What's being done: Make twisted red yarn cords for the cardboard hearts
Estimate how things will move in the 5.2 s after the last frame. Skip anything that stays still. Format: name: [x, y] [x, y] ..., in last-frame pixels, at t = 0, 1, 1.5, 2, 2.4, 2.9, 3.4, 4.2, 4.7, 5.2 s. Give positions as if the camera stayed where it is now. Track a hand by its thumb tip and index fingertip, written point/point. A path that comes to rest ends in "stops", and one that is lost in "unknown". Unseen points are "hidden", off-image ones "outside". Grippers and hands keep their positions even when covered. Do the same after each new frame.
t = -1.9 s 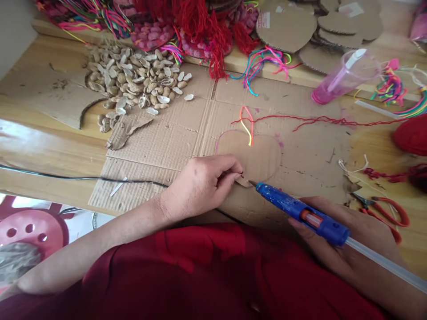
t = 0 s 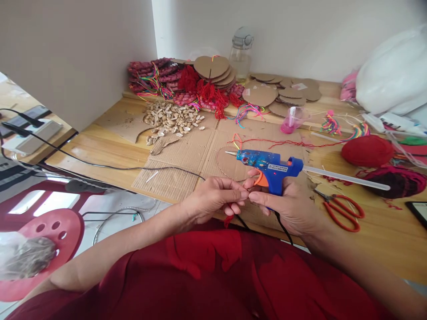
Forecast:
blue hot glue gun: [272, 169] [275, 171] [264, 170] [249, 164] [243, 166] [242, 164] [240, 166] [241, 166] [244, 161] [279, 177]
red yarn tassel: [231, 213] [232, 214] [230, 212] [232, 190] [235, 186] [236, 181] stops
left hand: [252, 195]/[246, 199] [253, 193]/[249, 196] [248, 189]/[244, 193] [236, 193]/[236, 190] [231, 194]/[229, 193] [229, 194]/[232, 193] [228, 194]/[233, 194] stops
right hand: [250, 194]/[249, 177] [250, 188]/[247, 190] [250, 184]/[248, 186] [247, 172]/[245, 172] [242, 172]/[245, 174] [241, 170]/[242, 171] [240, 171]/[241, 173] [240, 170]/[242, 174] [239, 169]/[240, 167] [278, 178]/[277, 191]

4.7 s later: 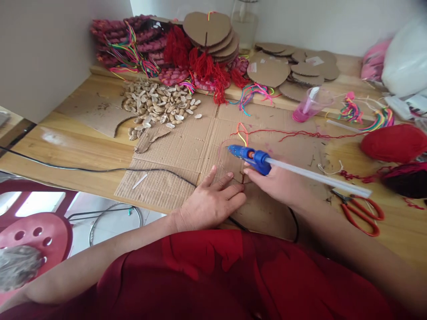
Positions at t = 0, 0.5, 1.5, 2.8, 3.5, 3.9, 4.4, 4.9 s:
blue hot glue gun: [252, 158] [301, 182] [284, 179] [284, 182] [291, 173] [288, 183] [288, 180] [285, 177]
left hand: [232, 199]/[238, 199] [232, 201]/[240, 199] [236, 198]/[238, 199] [244, 184]/[248, 162] stops
right hand: [247, 168]/[247, 164] [301, 184]/[295, 198] [283, 179]/[283, 195] [282, 187]/[286, 210] [289, 176]/[289, 192] [284, 187]/[290, 213] [280, 192]/[287, 204] [277, 189]/[288, 201]

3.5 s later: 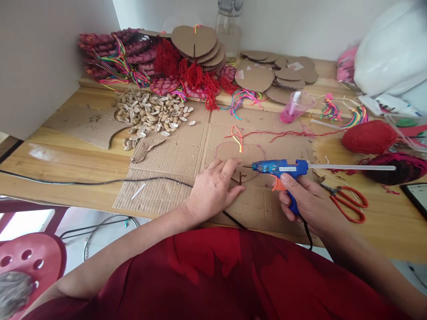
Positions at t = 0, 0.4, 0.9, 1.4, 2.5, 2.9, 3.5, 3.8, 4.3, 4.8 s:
blue hot glue gun: [283, 172] [281, 181] [280, 179] [277, 176] [273, 176] [279, 172] stops
right hand: [281, 174]/[283, 189] [277, 185]/[285, 209] [274, 190]/[282, 201] [272, 188]/[283, 198] [270, 185]/[281, 191] [275, 183]/[283, 191] [274, 177]/[279, 196] [275, 175]/[277, 190] stops

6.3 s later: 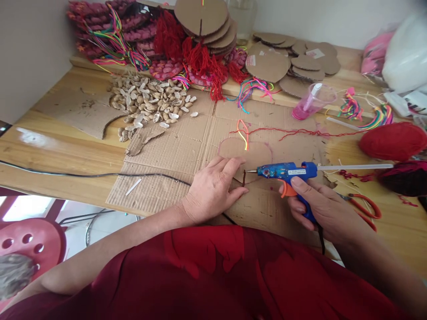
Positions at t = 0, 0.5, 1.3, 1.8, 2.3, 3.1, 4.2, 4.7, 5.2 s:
right hand: [289, 177]/[283, 192] [283, 174]/[279, 191] [285, 174]/[285, 188] [285, 175]/[287, 192] [285, 175]/[287, 191] [281, 182]/[295, 203] [283, 189]/[286, 191] [279, 188]/[283, 194] [278, 188]/[287, 196]

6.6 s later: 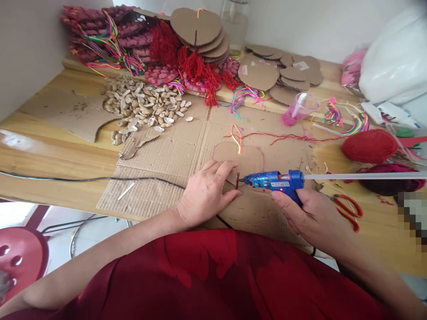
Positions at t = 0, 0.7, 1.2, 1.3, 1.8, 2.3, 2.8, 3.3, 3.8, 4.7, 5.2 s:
blue hot glue gun: [278, 182] [277, 181] [279, 182] [277, 181] [275, 181] [275, 176] [275, 177] [281, 185] [279, 184] [277, 173] [275, 175]
right hand: [271, 192]/[290, 212] [272, 192]/[279, 201] [275, 193]/[282, 206] [273, 192]/[281, 205] [272, 190]/[278, 203] [272, 187]/[277, 197] [271, 188]/[279, 199] [274, 196]/[280, 205] [274, 194]/[278, 202] [275, 175]/[272, 190] [274, 176]/[270, 191]

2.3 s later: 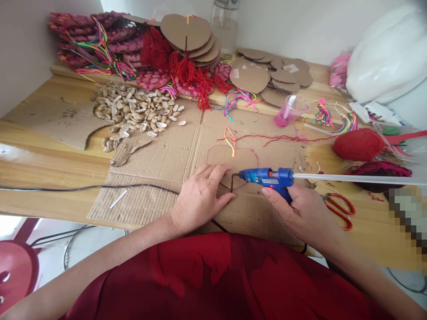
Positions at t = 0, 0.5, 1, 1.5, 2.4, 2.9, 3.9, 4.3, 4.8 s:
blue hot glue gun: [268, 179] [269, 179] [274, 187] [272, 186] [270, 175] [268, 177] [261, 201] [349, 188] [394, 219]
red yarn tassel: [232, 186] [232, 186] [232, 186] [232, 186] [232, 186] [232, 186] [232, 184] [218, 200] [218, 200]
left hand: [232, 193]/[231, 172] [232, 194]/[230, 172] [232, 193]/[230, 172] [232, 193]/[231, 172] [233, 194]/[230, 172] [232, 194]/[230, 172] [232, 194]/[230, 172] [221, 182]/[231, 172] [210, 181]/[217, 172]
right hand: [265, 190]/[271, 199] [264, 191]/[273, 201] [268, 198]/[274, 207] [267, 197]/[272, 204] [268, 177]/[266, 191] [267, 178]/[264, 193] [266, 209]/[271, 206] [354, 196]/[315, 202] [386, 262]/[346, 225]

